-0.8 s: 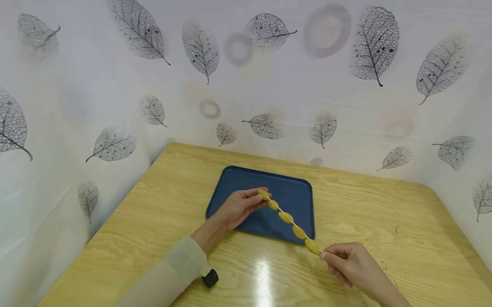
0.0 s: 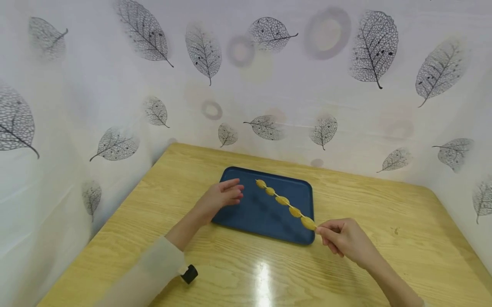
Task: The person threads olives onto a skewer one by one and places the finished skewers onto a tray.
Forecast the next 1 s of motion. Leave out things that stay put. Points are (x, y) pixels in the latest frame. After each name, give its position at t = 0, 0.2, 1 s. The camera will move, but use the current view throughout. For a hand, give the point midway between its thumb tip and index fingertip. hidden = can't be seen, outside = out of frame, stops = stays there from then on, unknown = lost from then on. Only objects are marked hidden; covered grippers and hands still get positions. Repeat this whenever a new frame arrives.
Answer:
skewer of yellow-green olives: (282, 200) (277, 198) (267, 195)
left hand: (239, 185) (227, 187) (221, 202)
right hand: (318, 237) (313, 231) (297, 213)

